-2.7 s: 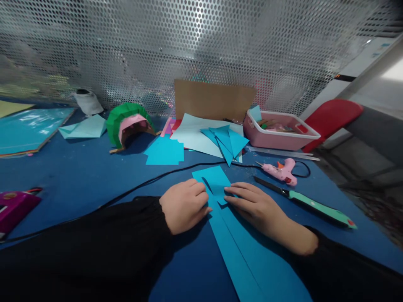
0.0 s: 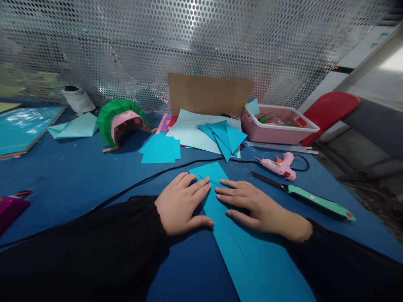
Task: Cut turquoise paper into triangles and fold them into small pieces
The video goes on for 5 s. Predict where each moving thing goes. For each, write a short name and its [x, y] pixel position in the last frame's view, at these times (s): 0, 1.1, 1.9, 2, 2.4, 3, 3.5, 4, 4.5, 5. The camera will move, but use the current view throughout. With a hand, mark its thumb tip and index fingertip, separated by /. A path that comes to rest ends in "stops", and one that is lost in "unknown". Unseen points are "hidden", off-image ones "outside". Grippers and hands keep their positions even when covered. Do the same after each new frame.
turquoise paper strip: [251, 235] [252, 237] [252, 238] [252, 238] [252, 238] [252, 239] [258, 241] [264, 250] [262, 247] [247, 230]
left hand: [217, 225]/[212, 187] [217, 223]/[209, 184] [215, 216]/[208, 183] [216, 225]/[213, 188] [216, 241]/[218, 193] [214, 242]/[219, 195] [213, 245]/[219, 195] [215, 237]/[219, 195] [223, 209]/[227, 191] [212, 172]/[207, 179]
right hand: [229, 213]/[215, 199] [229, 213]/[216, 200] [229, 213]/[216, 201] [229, 213]/[216, 200] [229, 207]/[217, 198] [222, 197]/[209, 185] [239, 200]/[223, 194] [251, 196]/[251, 200] [235, 193]/[239, 193] [253, 178]/[243, 175]

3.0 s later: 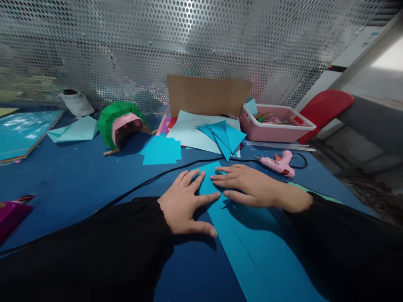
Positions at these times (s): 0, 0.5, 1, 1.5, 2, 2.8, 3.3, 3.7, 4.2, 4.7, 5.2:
turquoise paper strip: [255, 235] [261, 237] [267, 246] [264, 243] [250, 226] [316, 166] [262, 232] [221, 168] [211, 177] [216, 178] [213, 176]
left hand: [218, 239]/[221, 193] [217, 242]/[221, 193] [219, 234]/[222, 194] [226, 207]/[229, 189] [214, 172]/[209, 178] [216, 174]/[218, 167] [205, 207]/[213, 208] [207, 196]/[198, 189] [207, 198]/[195, 164] [206, 196]/[189, 158] [207, 195]/[193, 160]
right hand: [225, 195]/[211, 185] [241, 197]/[225, 193] [252, 194]/[252, 197] [236, 191]/[240, 191] [254, 176]/[244, 173] [252, 183]/[241, 178] [240, 206]/[228, 207] [228, 195]/[225, 189] [227, 199]/[236, 200] [230, 199]/[243, 204] [230, 197]/[240, 201]

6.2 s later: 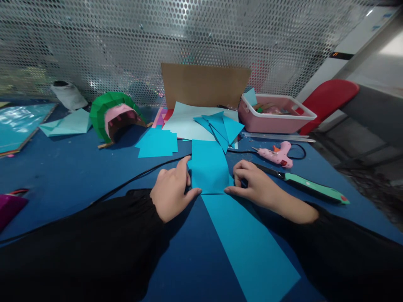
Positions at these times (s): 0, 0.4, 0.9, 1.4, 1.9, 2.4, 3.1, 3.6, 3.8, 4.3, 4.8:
green and black utility knife: [301, 182] [301, 182] [301, 182] [301, 182] [300, 181] [289, 179] [263, 169] [265, 179] [266, 187] [270, 196] [270, 198]
left hand: [199, 187]/[192, 158] [198, 188]/[195, 177] [193, 188]/[194, 175] [193, 187]/[195, 174] [205, 191]/[212, 180] [208, 209]/[212, 184] [204, 199]/[213, 189] [205, 201]/[213, 188] [202, 202]/[219, 192] [206, 202]/[219, 190] [207, 201]/[219, 190]
right hand: [226, 189]/[238, 189] [224, 192]/[206, 194] [214, 193]/[192, 196] [248, 192]/[224, 196] [290, 178]/[290, 172] [277, 183]/[267, 171] [255, 171]/[239, 166] [254, 184]/[234, 182] [258, 192]/[237, 190] [261, 200]/[238, 198] [262, 202]/[238, 200]

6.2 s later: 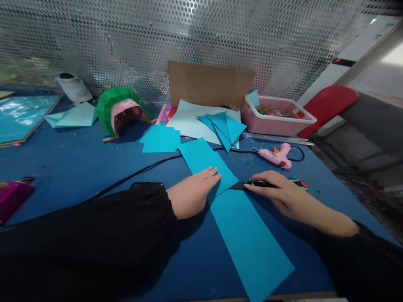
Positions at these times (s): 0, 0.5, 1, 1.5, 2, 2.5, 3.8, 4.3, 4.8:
turquoise paper strip: [208, 165] [208, 164] [207, 164] [207, 164] [207, 165] [207, 165] [208, 167] [200, 158] [206, 156]
green and black utility knife: [268, 185] [264, 183] [263, 184] [260, 187] [256, 189] [255, 190] [283, 174] stops
folded turquoise paper triangle: hidden hidden hidden hidden hidden hidden hidden [220, 180] [257, 142]
right hand: [267, 188]/[245, 187] [261, 189]/[240, 188] [261, 190]/[240, 189] [260, 193]/[239, 192] [257, 196]/[235, 194] [256, 197]/[233, 197] [279, 179]/[270, 178] [240, 187]/[227, 184] [255, 133]/[252, 135]

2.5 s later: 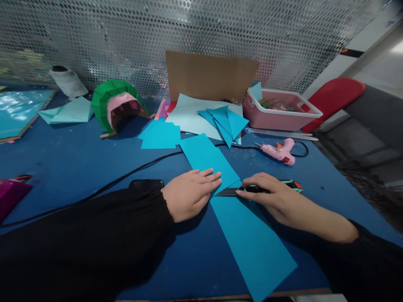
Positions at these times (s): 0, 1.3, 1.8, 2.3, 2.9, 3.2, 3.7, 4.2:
turquoise paper strip: [208, 162] [209, 163] [201, 154] [207, 152] [217, 169] [211, 161] [217, 171] [236, 184]
green and black utility knife: [260, 189] [288, 170] [293, 172] stops
folded turquoise paper triangle: hidden hidden [222, 177] [261, 137] [239, 128] [229, 124] stops
left hand: [211, 193]/[223, 183] [214, 198]/[215, 184] [202, 165]/[201, 169] [189, 149]/[186, 147] [187, 144]/[185, 144] [177, 144]/[173, 139] [201, 165]/[197, 156] [218, 194]/[221, 189]
right hand: [259, 195]/[235, 195] [283, 176]/[273, 175] [243, 185]/[229, 181] [260, 128]/[256, 130] [259, 108]/[223, 131] [238, 167]/[235, 165] [242, 160]/[236, 154] [246, 153]/[251, 156]

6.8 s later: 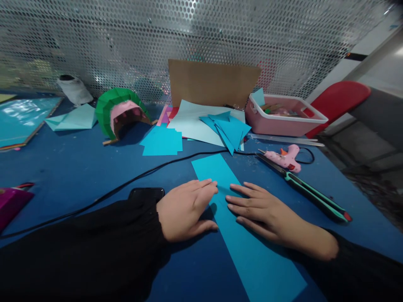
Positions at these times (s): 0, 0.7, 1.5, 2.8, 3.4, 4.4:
left hand: [217, 229]/[219, 192] [213, 209]/[209, 181] [221, 222]/[217, 183] [223, 219]/[212, 182] [217, 209]/[201, 177] [218, 246]/[223, 201]

